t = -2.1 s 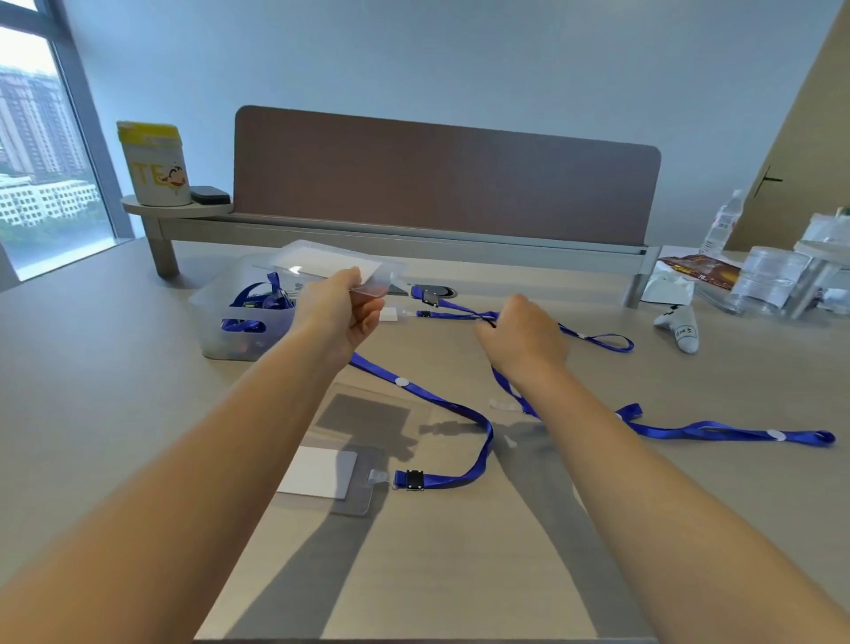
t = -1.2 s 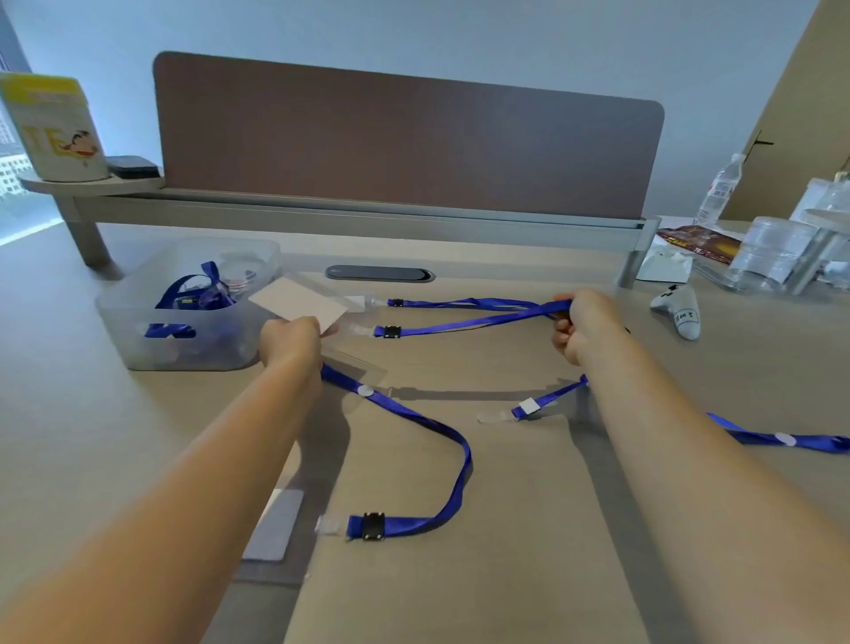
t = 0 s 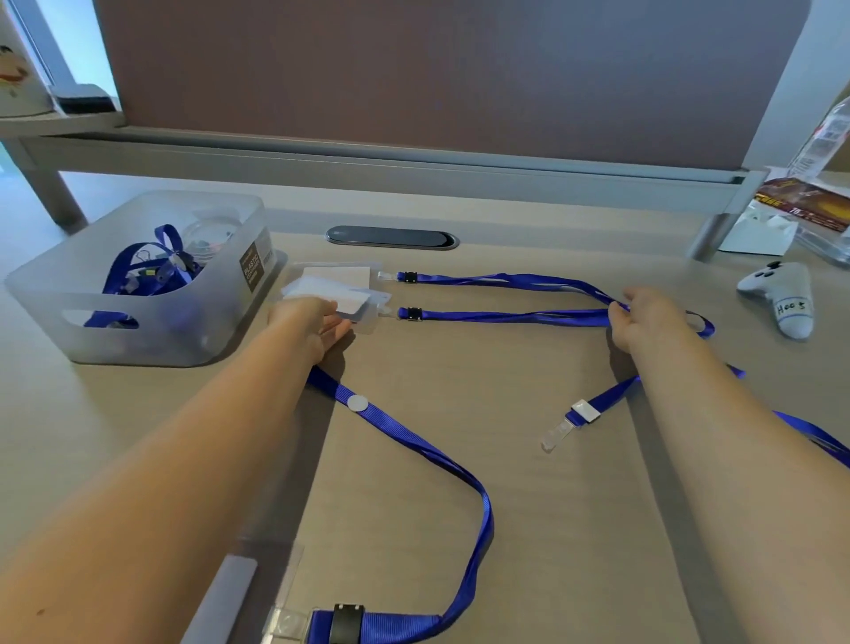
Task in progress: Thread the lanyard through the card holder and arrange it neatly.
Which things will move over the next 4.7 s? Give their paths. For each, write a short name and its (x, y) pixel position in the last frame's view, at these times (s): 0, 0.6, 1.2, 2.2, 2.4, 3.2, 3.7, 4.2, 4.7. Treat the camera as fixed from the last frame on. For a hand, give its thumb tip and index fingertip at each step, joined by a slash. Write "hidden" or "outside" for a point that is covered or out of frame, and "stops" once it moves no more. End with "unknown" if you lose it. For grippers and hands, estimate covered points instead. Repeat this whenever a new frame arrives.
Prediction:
clear card holder with white card: (327, 295) (317, 314) stops
blue lanyard with black buckle: (551, 317) (575, 330) stops
clear card holder with white card: (228, 598) (228, 598) (207, 583) (273, 505) (258, 517) (226, 439) (256, 520) (223, 519) (148, 540)
blue lanyard with black buckle: (471, 483) (471, 483) (465, 479) (483, 571) (471, 555) (413, 599) (389, 591) (357, 612) outside
left hand: (337, 312)/(332, 306) (283, 437)/(280, 390) (224, 603)/(215, 522) (278, 468)/(277, 429) (276, 450)/(266, 381) (237, 433)/(249, 396) (238, 439)/(259, 379) (176, 496)/(160, 457) (143, 390)/(164, 393)
right hand: (631, 301)/(635, 304) (492, 358)/(483, 355) (447, 473)/(452, 449) (358, 493)/(363, 526) (345, 476)/(338, 498) (310, 439)/(295, 479) (262, 434)/(262, 431) (212, 415)/(221, 422) (172, 399)/(122, 475)

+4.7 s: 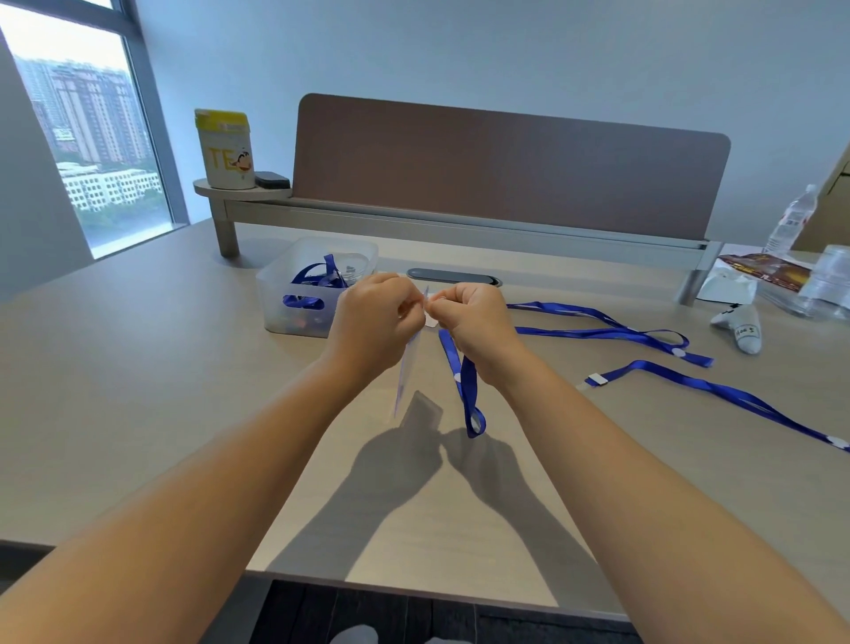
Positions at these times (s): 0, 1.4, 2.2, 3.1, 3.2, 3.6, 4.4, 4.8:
clear card holder with white card: (409, 359) (410, 344) (375, 328) (377, 336) (374, 334) (294, 322) (249, 304) (319, 296)
blue lanyard with black buckle: (470, 396) (455, 382) (512, 402) (486, 384) (493, 397) (408, 281) (321, 280) (314, 279)
left hand: (418, 294)/(412, 304) (418, 306)/(421, 284) (384, 318)/(390, 305) (378, 326)/(382, 317) (371, 325)/(375, 319) (293, 289)/(304, 289) (246, 269)/(253, 266) (318, 271)/(326, 278)
right hand: (423, 301)/(424, 315) (433, 286)/(440, 293) (494, 343)/(477, 347) (471, 383)/(490, 390) (468, 383)/(480, 388) (403, 260)/(406, 261) (345, 272)/(343, 271) (441, 283)/(427, 282)

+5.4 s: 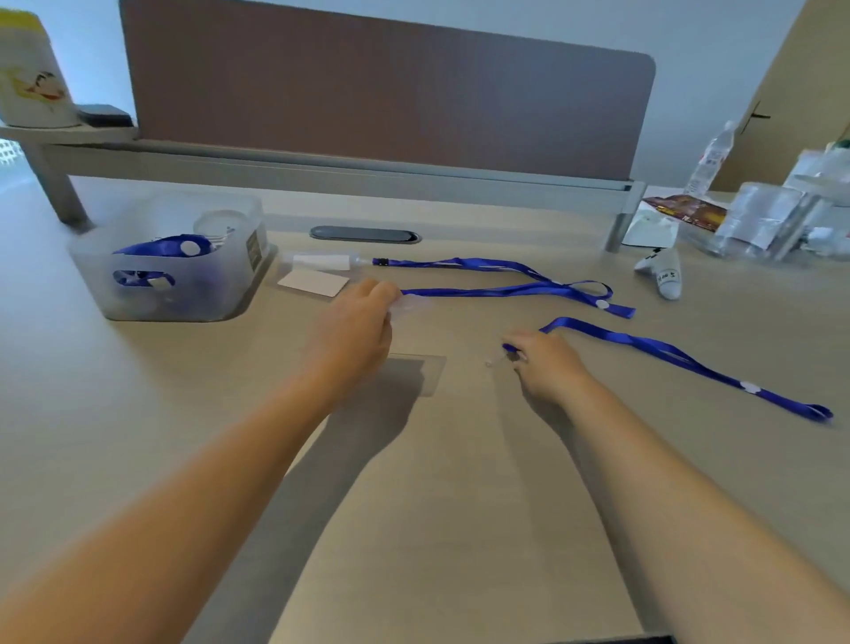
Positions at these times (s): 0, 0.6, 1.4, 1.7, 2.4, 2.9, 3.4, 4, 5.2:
clear card holder with white card: (394, 311) (390, 305) (356, 302) (340, 289) (320, 278) (310, 290) (325, 308) (303, 248) (200, 271)
blue lanyard with white buckle: (664, 352) (658, 388) (505, 458) (484, 449) (461, 449) (452, 428) (442, 427) (440, 427) (479, 283)
left hand: (381, 298)/(391, 287) (372, 291)/(384, 288) (346, 263)/(345, 253) (334, 259)/(333, 223) (306, 302)/(317, 269) (309, 239)/(313, 242) (309, 242)/(319, 253) (280, 249)/(295, 345) (251, 275)/(257, 285)
right hand: (525, 362)/(511, 364) (477, 331)/(480, 336) (383, 278)/(378, 304) (371, 258)/(356, 279) (342, 262)/(327, 281) (309, 255)/(303, 273) (310, 253)/(305, 272) (306, 233)/(300, 248) (511, 274)/(503, 264)

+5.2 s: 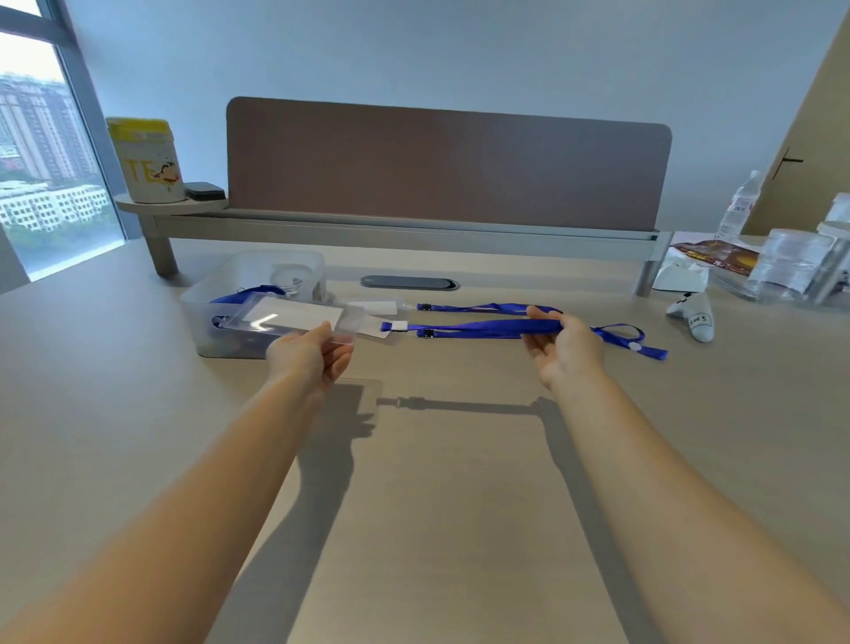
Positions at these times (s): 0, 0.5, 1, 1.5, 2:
blue lanyard with black buckle: (511, 335) (511, 335) (511, 335) (528, 318) (518, 324)
clear card holder with white card: (292, 317) (339, 338) (349, 364) (372, 369) (372, 369)
blue lanyard with white buckle: (518, 327) (590, 326) (565, 373) (558, 381) (558, 381)
left hand: (329, 320)/(336, 329) (362, 345)/(370, 352) (378, 367)/(374, 372) (379, 333)/(373, 324) (390, 336)/(380, 338)
right hand: (547, 319)/(540, 310) (628, 319)/(622, 313) (616, 357)/(603, 366) (542, 339)/(538, 330) (508, 335)/(520, 351)

